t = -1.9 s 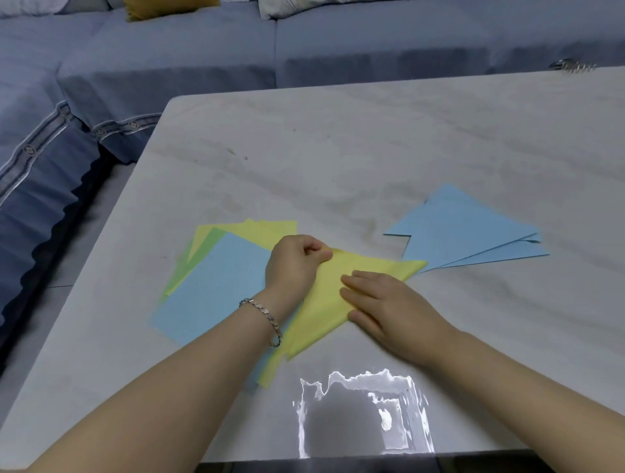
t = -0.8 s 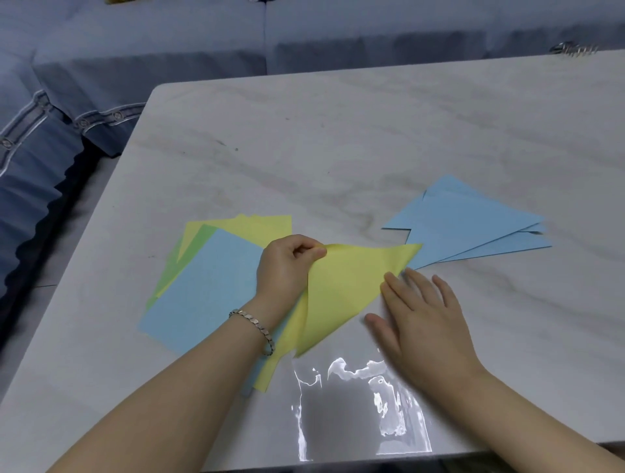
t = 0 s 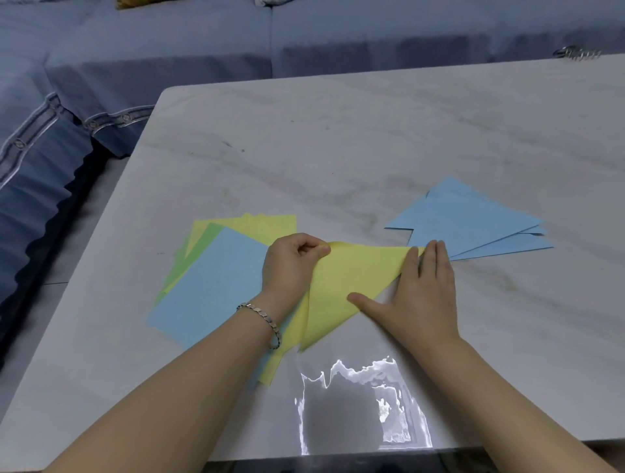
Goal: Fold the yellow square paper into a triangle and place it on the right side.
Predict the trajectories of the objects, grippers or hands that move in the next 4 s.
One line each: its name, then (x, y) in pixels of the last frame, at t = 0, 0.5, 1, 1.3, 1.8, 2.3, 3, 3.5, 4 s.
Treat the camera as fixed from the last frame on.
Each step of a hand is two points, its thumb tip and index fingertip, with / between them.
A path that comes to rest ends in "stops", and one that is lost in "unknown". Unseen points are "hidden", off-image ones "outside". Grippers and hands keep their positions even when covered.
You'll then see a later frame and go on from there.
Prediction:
yellow square paper: (348, 278) (342, 281) (370, 246) (443, 221) stops
light blue square paper: (220, 289) (220, 289) (220, 289) (220, 289) (227, 300) (268, 284) (304, 313) (313, 297) (334, 312)
left hand: (329, 245)/(330, 248) (330, 244)/(330, 247) (334, 211)/(331, 211) (317, 285)/(279, 233) (289, 322)/(266, 271) (284, 320)/(295, 314) (295, 264)/(267, 240) (316, 247)/(328, 262) (328, 270)/(327, 258)
right hand: (349, 292)/(415, 243) (286, 349)/(348, 268) (377, 274)/(373, 259) (434, 247)/(435, 230) (335, 304)/(320, 299) (327, 307)/(318, 248) (338, 330)/(343, 341) (332, 265)/(340, 278) (345, 270)/(347, 256)

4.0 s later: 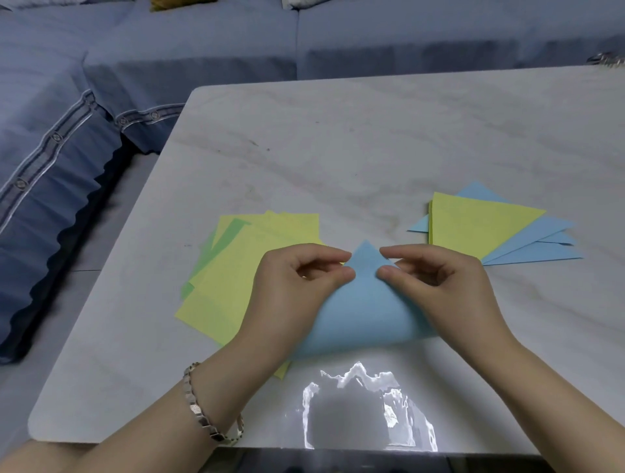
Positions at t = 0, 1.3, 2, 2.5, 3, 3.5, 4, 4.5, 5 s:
light blue square paper: (366, 307) (372, 318) (371, 319) (348, 304) (343, 292) (342, 290) (343, 290) (355, 261) (447, 235)
left hand: (355, 268)/(357, 255) (357, 275)/(368, 260) (359, 280)/(370, 271) (346, 250)/(348, 252) (327, 250)/(333, 253) (327, 249)/(330, 252) (326, 250)/(330, 251) (318, 215)/(319, 215) (319, 317)/(284, 253)
right hand: (373, 269)/(377, 255) (374, 272)/(377, 262) (375, 275)/(374, 266) (370, 258)/(367, 249) (356, 346)/(354, 327) (312, 401)/(302, 364) (393, 320)/(398, 269) (378, 299)/(384, 255) (464, 261)/(456, 237)

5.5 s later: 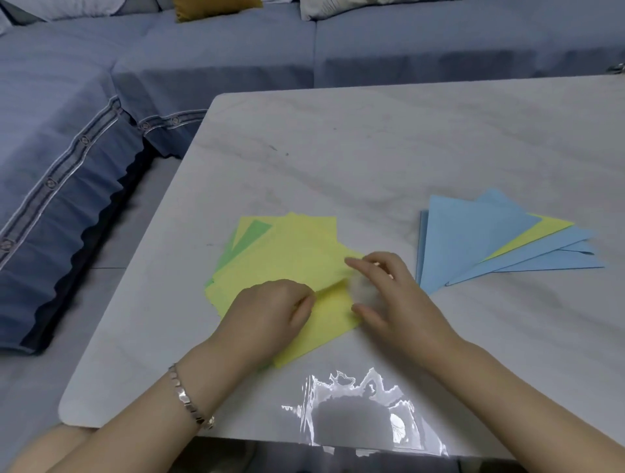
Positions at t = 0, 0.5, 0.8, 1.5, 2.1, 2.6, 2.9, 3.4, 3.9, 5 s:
yellow square paper: (288, 268) (347, 285) (329, 312) (364, 310) (374, 317) (376, 310) (373, 308) (358, 300) (357, 287) (360, 284)
left hand: (311, 286)/(310, 295) (272, 264)/(276, 247) (317, 267)/(305, 271) (363, 270)/(366, 268) (364, 279)/(374, 265) (367, 271)/(374, 253) (365, 268)/(373, 251) (358, 258)/(349, 253) (343, 251)/(342, 250) (342, 251)/(340, 250)
right hand: (353, 302)/(340, 256) (398, 294)/(378, 308) (378, 329)/(366, 343) (363, 285)/(381, 284) (382, 277)/(382, 267) (385, 266)/(384, 257) (381, 267)/(380, 257) (365, 260)/(357, 252) (359, 337)/(357, 327) (332, 362)/(331, 345)

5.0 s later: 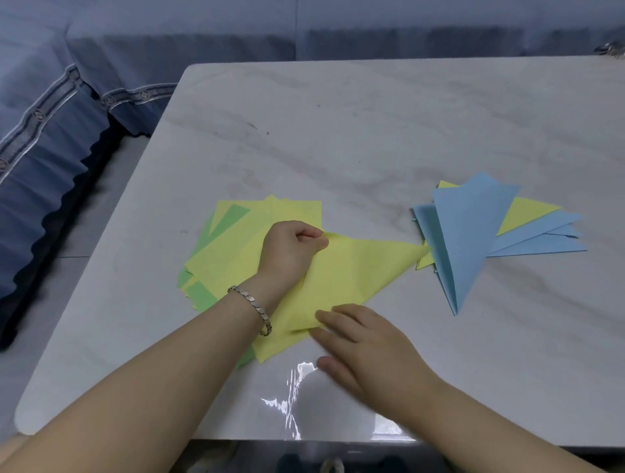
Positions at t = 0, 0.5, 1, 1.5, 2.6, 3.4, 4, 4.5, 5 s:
yellow square paper: (347, 273) (345, 275) (344, 277) (351, 245) (478, 220) stops
yellow square paper: (239, 256) (239, 256) (239, 256) (239, 256) (266, 250) (322, 302) (335, 302) (362, 308) (382, 319)
left hand: (328, 238)/(325, 237) (326, 239)/(325, 238) (326, 239)/(324, 237) (315, 209)/(312, 207) (297, 277)/(294, 275) (299, 248)/(273, 248) (304, 240)/(301, 245) (355, 250)/(361, 275) (370, 274)/(372, 255)
right hand: (318, 356)/(317, 337) (352, 337)/(352, 312) (388, 286)/(397, 261) (379, 267)/(395, 224) (352, 281)/(336, 237) (372, 334)/(363, 334) (371, 348)/(358, 347) (365, 267)/(370, 266) (373, 274)/(385, 258)

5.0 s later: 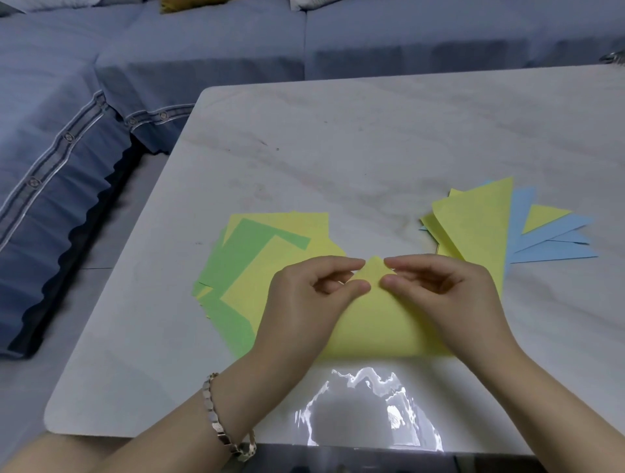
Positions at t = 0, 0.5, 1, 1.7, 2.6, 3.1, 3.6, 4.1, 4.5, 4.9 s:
yellow square paper: (376, 320) (378, 317) (377, 319) (372, 326) (343, 289) (341, 287) (342, 287) (342, 286) (346, 281) (352, 281)
left hand: (372, 281)/(373, 263) (370, 269)/(382, 262) (367, 272)/(378, 263) (377, 263)/(375, 253) (328, 245)/(329, 247) (327, 246)/(328, 246) (327, 246)/(327, 248) (328, 245)/(328, 247) (328, 244)/(329, 247) (321, 243)/(321, 247)
right hand: (375, 281)/(385, 266) (384, 273)/(383, 262) (383, 272)/(382, 262) (373, 267)/(369, 260) (348, 340)/(348, 326) (327, 369)/(324, 332) (309, 375)/(302, 342) (294, 396)/(279, 362) (315, 360)/(317, 336) (323, 358)/(326, 335)

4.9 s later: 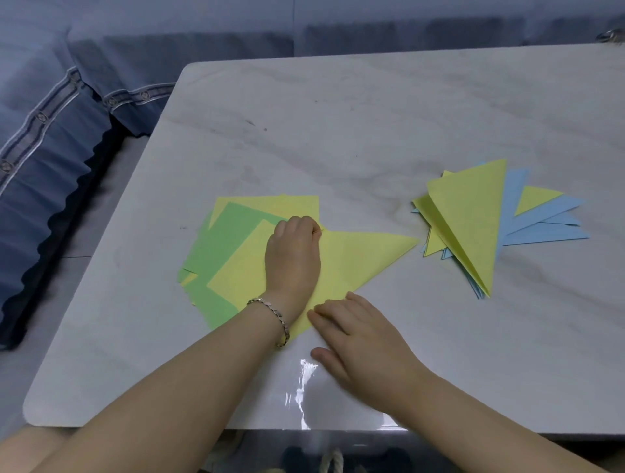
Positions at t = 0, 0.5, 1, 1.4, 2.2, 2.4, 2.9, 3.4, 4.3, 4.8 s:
yellow square paper: (344, 265) (343, 264) (331, 250) (459, 196) (466, 210) stops
yellow square paper: (247, 275) (247, 275) (247, 275) (247, 275) (271, 290) (267, 280) (249, 273) (314, 278) (359, 293) (370, 297)
left hand: (312, 227)/(312, 231) (311, 229)/(312, 235) (299, 215)/(303, 220) (339, 226)/(319, 198) (263, 277)/(224, 236) (241, 264)/(235, 242) (222, 222)/(229, 227) (288, 255)/(284, 243) (350, 269)/(355, 257) (353, 268)/(367, 255)
right hand: (314, 344)/(317, 320) (379, 290)/(390, 273) (392, 264)/(391, 228) (457, 220)/(461, 193) (319, 281)/(311, 255) (332, 288)/(318, 262) (346, 300)/(332, 261) (358, 289)/(340, 292) (371, 271)/(382, 246) (377, 268)/(380, 256)

